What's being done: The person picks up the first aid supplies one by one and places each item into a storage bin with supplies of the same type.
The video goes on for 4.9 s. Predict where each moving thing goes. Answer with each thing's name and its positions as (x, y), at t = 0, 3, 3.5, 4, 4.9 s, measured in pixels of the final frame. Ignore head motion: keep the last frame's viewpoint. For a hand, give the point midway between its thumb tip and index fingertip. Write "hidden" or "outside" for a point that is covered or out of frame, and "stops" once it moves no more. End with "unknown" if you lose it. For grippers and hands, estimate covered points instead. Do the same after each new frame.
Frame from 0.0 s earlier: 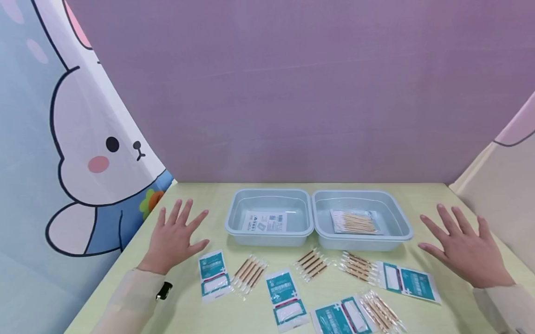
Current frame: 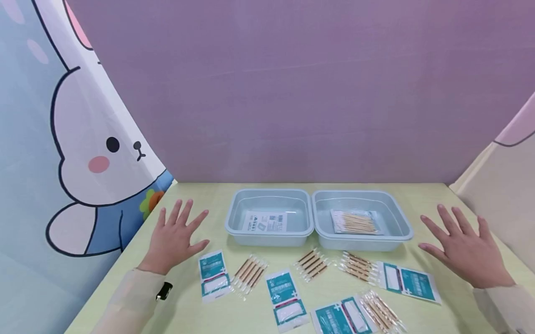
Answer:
teal and white dressing packet: (410, 282) (406, 280) (407, 289) (416, 288) (374, 245)

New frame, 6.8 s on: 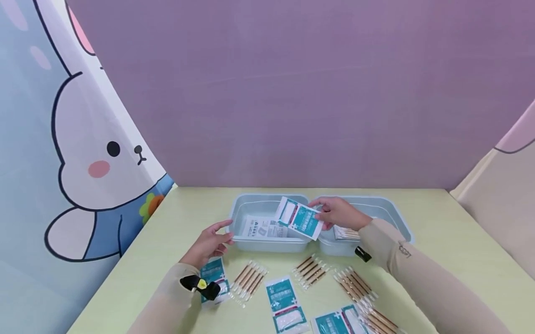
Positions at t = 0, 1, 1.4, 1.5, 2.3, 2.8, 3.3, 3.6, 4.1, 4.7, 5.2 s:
teal and white dressing packet: (299, 218) (265, 211) (261, 214) (262, 216) (262, 230) stops
right hand: (310, 213) (268, 204) (262, 207) (264, 209) (267, 214) (272, 224) (308, 268) (336, 290) (339, 324) (332, 330) (336, 328)

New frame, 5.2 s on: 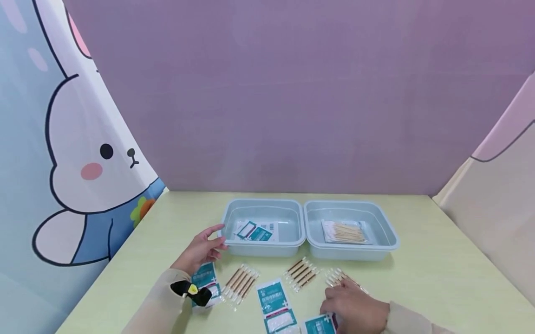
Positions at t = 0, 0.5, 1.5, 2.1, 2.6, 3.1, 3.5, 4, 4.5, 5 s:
teal and white dressing packet: (327, 327) (319, 311) (287, 226) (280, 214) (257, 211) (256, 216) (261, 223) (254, 232) stops
right hand: (327, 328) (311, 302) (294, 220) (285, 208) (260, 206) (259, 208) (264, 215) (268, 218) (263, 258) (258, 292)

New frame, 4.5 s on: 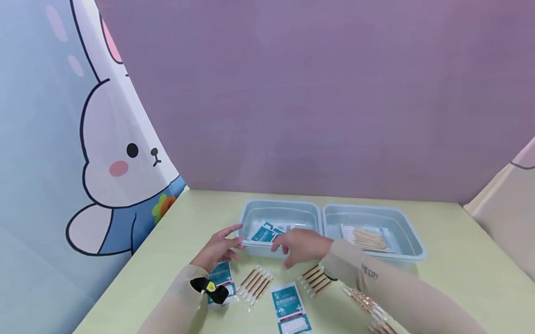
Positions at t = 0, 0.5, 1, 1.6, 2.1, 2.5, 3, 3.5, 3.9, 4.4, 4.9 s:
teal and white dressing packet: (290, 310) (290, 310) (290, 310) (294, 316) (294, 308) (290, 286) (287, 263) (283, 236) (278, 217) (272, 202) (275, 211)
right hand: (276, 262) (271, 295) (275, 302) (281, 305) (283, 285) (286, 264) (292, 243) (293, 221) (289, 206) (282, 193) (280, 202)

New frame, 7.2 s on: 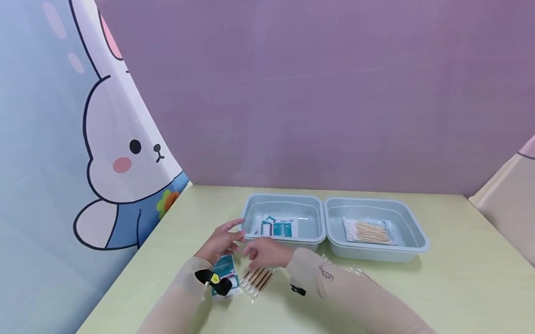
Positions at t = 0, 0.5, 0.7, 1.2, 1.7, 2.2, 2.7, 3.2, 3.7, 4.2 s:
teal and white dressing packet: (225, 276) (225, 276) (224, 275) (221, 305) (224, 319) (228, 319) (240, 318) (271, 297) (289, 265) (291, 249)
right hand: (243, 265) (227, 278) (228, 283) (234, 304) (235, 315) (243, 321) (256, 318) (278, 291) (298, 262) (301, 246)

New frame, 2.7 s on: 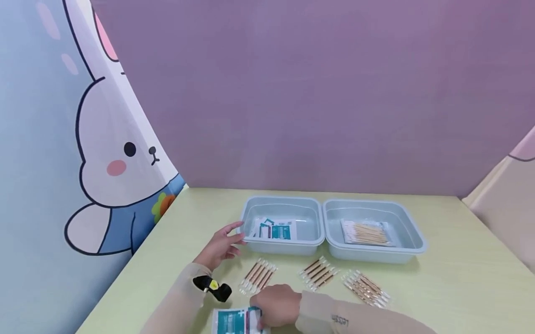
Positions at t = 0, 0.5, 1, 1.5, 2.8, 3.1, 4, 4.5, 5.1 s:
teal and white dressing packet: (239, 323) (271, 301) (289, 268) (290, 252) (275, 208) (271, 210) (275, 218) (282, 225) (273, 232)
right hand: (256, 323) (278, 295) (298, 265) (301, 249) (289, 206) (283, 206) (283, 211) (290, 216) (311, 217)

